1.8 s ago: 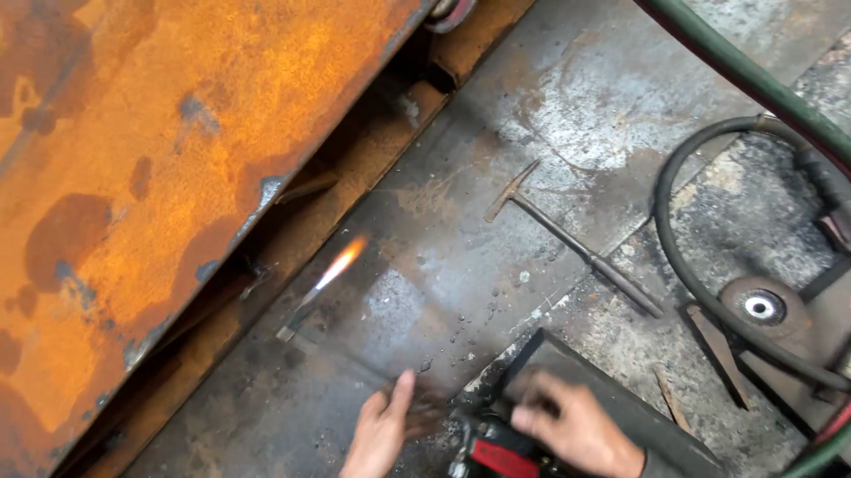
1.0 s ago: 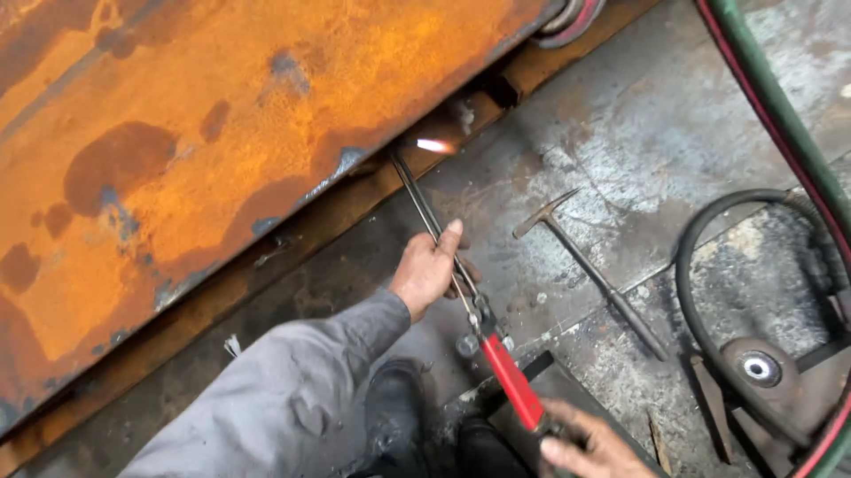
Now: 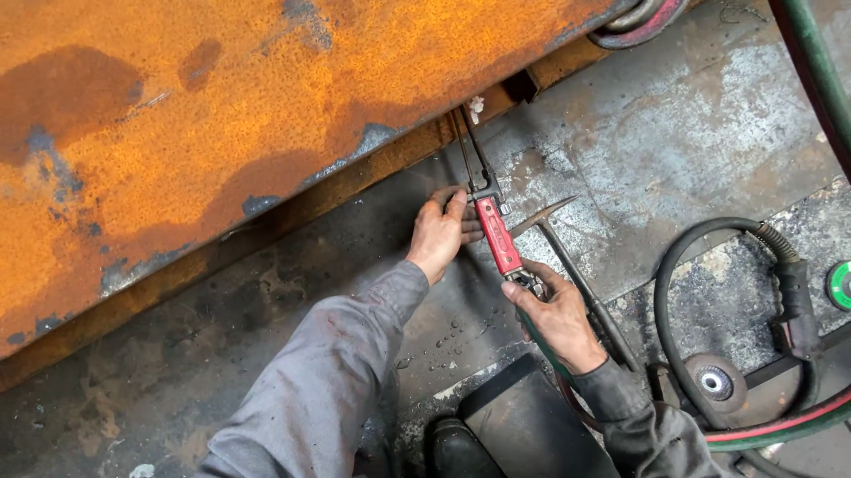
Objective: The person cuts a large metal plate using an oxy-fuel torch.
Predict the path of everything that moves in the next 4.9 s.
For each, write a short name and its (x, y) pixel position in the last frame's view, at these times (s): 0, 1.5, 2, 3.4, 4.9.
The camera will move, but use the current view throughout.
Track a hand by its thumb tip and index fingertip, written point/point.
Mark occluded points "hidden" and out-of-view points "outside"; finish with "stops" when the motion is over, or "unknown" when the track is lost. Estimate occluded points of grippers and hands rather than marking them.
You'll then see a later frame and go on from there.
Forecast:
oxy-fuel cutting torch with red handle: (487, 210) (482, 197) (479, 195) (522, 202) (519, 208)
left hand: (461, 193)/(466, 190) (461, 177)/(462, 176) (459, 179)/(460, 177) (495, 183)/(496, 182) (493, 187)/(496, 185)
right hand: (507, 288)/(517, 264) (500, 274)/(510, 251) (497, 274)/(507, 250) (543, 286)/(551, 256) (539, 291)/(550, 261)

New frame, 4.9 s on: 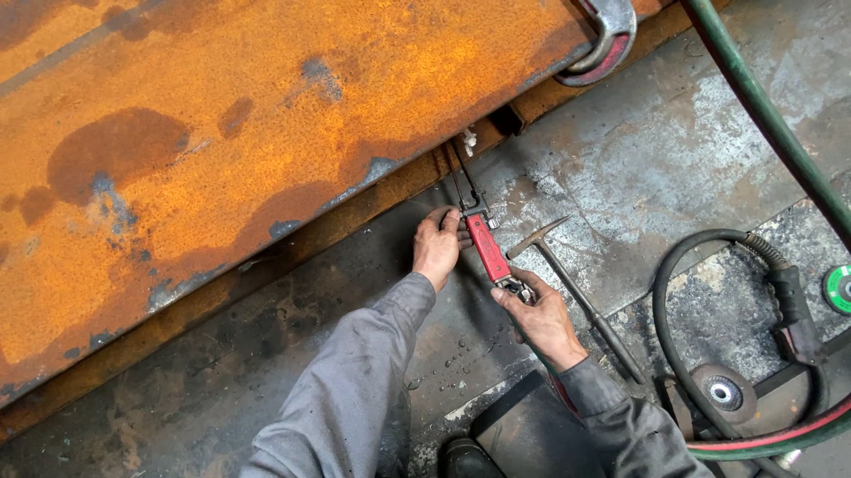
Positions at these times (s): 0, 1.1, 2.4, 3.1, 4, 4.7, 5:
oxy-fuel cutting torch with red handle: (477, 226) (475, 228) (482, 226) (434, 249) (435, 252) (450, 245) (457, 244)
left hand: (454, 209)/(460, 208) (453, 212)/(459, 212) (462, 211)/(466, 208) (407, 239)/(410, 233) (398, 241)/(396, 240) (419, 232)/(420, 229) (431, 230)/(432, 228)
right hand: (493, 296)/(508, 272) (492, 296)/(506, 275) (499, 296)/(510, 275) (465, 316)/(479, 283) (482, 327)/(486, 302) (480, 316)/(488, 286) (485, 312)/(495, 287)

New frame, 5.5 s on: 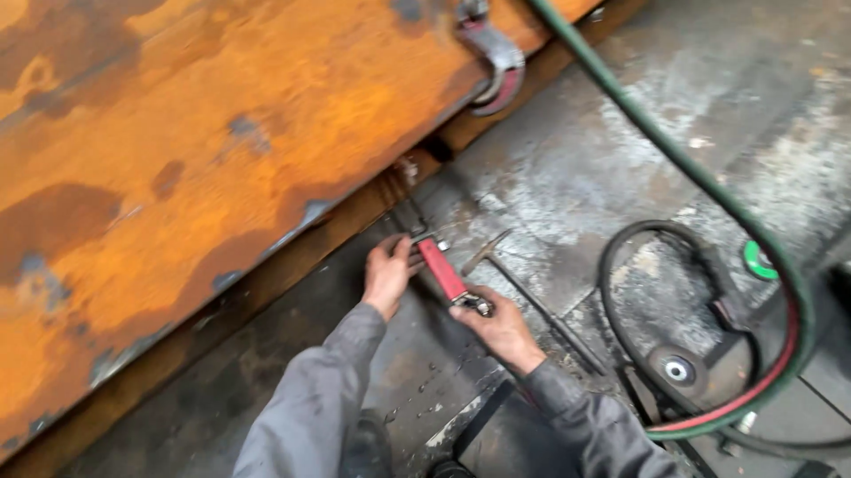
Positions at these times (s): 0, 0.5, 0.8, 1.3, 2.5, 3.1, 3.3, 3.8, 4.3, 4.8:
oxy-fuel cutting torch with red handle: (428, 248) (435, 249) (438, 249) (441, 251) stops
left hand: (405, 239)/(408, 235) (414, 238)/(420, 235) (418, 237)/(425, 235) (420, 238)/(427, 237) (419, 240)/(427, 240) stops
right hand: (451, 312)/(460, 287) (456, 317)/(466, 295) (458, 315)/(467, 294) (462, 317)/(471, 297) stops

